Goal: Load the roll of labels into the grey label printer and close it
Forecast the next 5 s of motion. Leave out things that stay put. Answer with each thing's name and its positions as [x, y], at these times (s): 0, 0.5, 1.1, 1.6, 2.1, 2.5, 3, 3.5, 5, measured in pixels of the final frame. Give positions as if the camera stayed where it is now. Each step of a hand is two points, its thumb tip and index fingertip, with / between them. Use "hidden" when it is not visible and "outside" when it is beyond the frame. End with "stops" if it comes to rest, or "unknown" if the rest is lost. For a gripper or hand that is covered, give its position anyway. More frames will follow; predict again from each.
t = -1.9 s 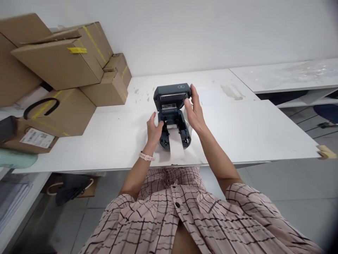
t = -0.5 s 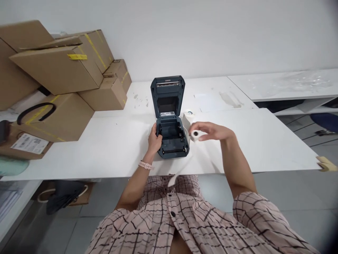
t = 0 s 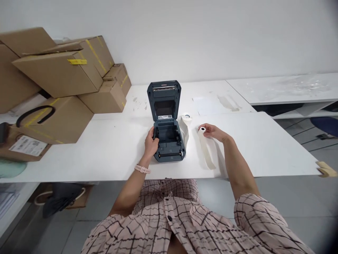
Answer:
grey label printer with hinged lid: [166, 121] [166, 121] [166, 121] [166, 121] [166, 121] [166, 121] [166, 120] [167, 138] [168, 139]
large wide white label roll: [186, 121] [186, 121] [168, 130] [168, 135] stops
right hand: [203, 135]/[201, 129] [187, 125]/[184, 113] [168, 137]/[162, 126] [163, 142]/[160, 132] [163, 162]/[159, 151] [163, 163]/[159, 150] [179, 82]/[175, 76] [181, 138]/[177, 140] [177, 148]/[182, 133]

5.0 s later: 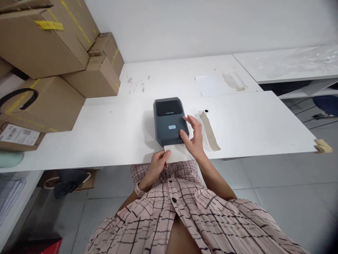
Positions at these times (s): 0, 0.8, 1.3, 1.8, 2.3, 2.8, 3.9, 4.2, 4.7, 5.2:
grey label printer with hinged lid: [171, 122] [170, 122] [169, 110] [167, 101] stops
small narrow white label roll: [205, 114] [205, 114] [205, 114] [205, 114] [205, 114] hidden [203, 116] [168, 119] [168, 124] [169, 124]
large wide white label roll: [168, 117] [168, 117] [168, 117] [168, 117] [169, 119] [182, 108] [190, 105] stops
left hand: [172, 150]/[168, 161] [157, 138]/[152, 128] [153, 112]/[147, 101] [159, 124]/[154, 111] [158, 124]/[157, 111] [159, 124]/[155, 110] [158, 124]/[154, 111] [159, 124]/[156, 110] [161, 122]/[155, 110] [163, 120]/[156, 109]
right hand: [180, 131]/[186, 115] [189, 136]/[187, 125] [190, 100]/[190, 82] [172, 78]/[180, 50] [166, 124]/[152, 110] [185, 117]/[173, 88] [202, 119]/[195, 113] [169, 121]/[161, 117] [170, 131]/[166, 130] [170, 138]/[164, 135]

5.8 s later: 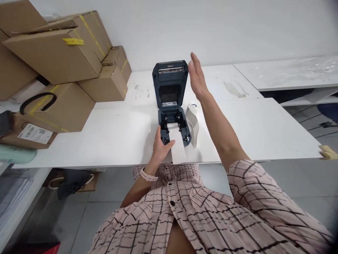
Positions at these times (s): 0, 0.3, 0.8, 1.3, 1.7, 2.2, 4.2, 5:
grey label printer with hinged lid: [172, 105] [173, 110] [174, 125] [174, 124] [174, 124] [174, 124] [171, 105] [171, 105]
small narrow white label roll: [173, 126] [173, 126] hidden hidden hidden hidden [172, 125] [187, 125]
left hand: [176, 138]/[160, 125] [160, 138]/[151, 128] [169, 132]/[157, 124] [181, 151]/[178, 159] [174, 154]/[169, 162] [158, 130]/[158, 123] [165, 123]/[157, 112] [164, 123]/[156, 113]
right hand: [189, 62]/[186, 55] [193, 79]/[180, 79] [183, 131]/[190, 117] [182, 132]/[190, 118] [179, 137]/[178, 125] [188, 133]/[188, 120] [173, 122]/[169, 125] [192, 129]/[179, 123]

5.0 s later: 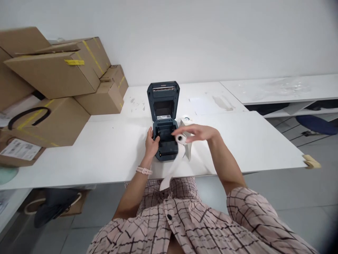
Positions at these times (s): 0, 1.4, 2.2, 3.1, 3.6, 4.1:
grey label printer with hinged lid: [164, 120] [164, 120] [164, 120] [164, 120] [165, 117] [168, 137]
small narrow white label roll: [181, 140] hidden [200, 127] stops
large wide white label roll: [186, 122] [187, 122] [167, 134] stops
right hand: [185, 143]/[173, 137] [187, 128]/[186, 119] [167, 142]/[162, 132] [166, 161]/[161, 150] [181, 79]/[173, 81] [181, 146]/[175, 140]

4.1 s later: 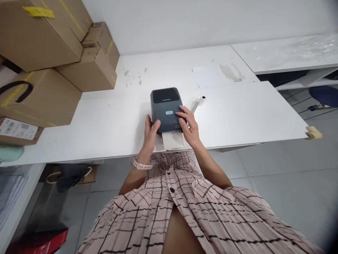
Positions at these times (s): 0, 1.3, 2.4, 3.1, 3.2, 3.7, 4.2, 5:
grey label printer with hinged lid: [167, 111] [168, 113] [168, 112] [165, 94] [165, 92] stops
large wide white label roll: [166, 108] [166, 108] [166, 108] [166, 108] [166, 108] [166, 108] [166, 106] [185, 95]
left hand: [155, 118]/[148, 112] [174, 140]/[169, 146] [151, 125]/[151, 117] [151, 103]/[147, 95] [154, 110]/[151, 102] [155, 114]/[154, 111] [154, 114]/[156, 113] [154, 114]/[156, 114]
right hand: [181, 119]/[175, 113] [182, 123]/[174, 121] [186, 120]/[188, 110] [181, 70]/[184, 49] [177, 60]/[183, 40] [162, 95]/[156, 79] [170, 115]/[156, 93] [185, 102]/[183, 89]

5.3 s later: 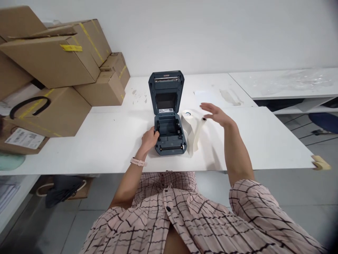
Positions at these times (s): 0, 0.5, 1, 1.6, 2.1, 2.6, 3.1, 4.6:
grey label printer with hinged lid: [168, 113] [168, 113] [168, 113] [168, 113] [168, 113] [168, 113] [168, 113] [169, 132]
small narrow white label roll: [203, 121] [197, 114] [167, 132] [169, 133] [169, 133] [169, 133] [169, 133] hidden
left hand: [156, 132]/[158, 132] [156, 132]/[159, 131] [159, 131]/[158, 126] [161, 131]/[160, 125] [161, 131]/[160, 125] [163, 130]/[159, 124] [164, 130]/[160, 124] [161, 147]/[151, 139]
right hand: [202, 120]/[199, 108] [193, 121]/[187, 113] [167, 134]/[162, 131] [176, 148]/[168, 148] [175, 154]/[166, 148] [181, 154]/[168, 148] [184, 153]/[171, 145] [178, 147]/[175, 134]

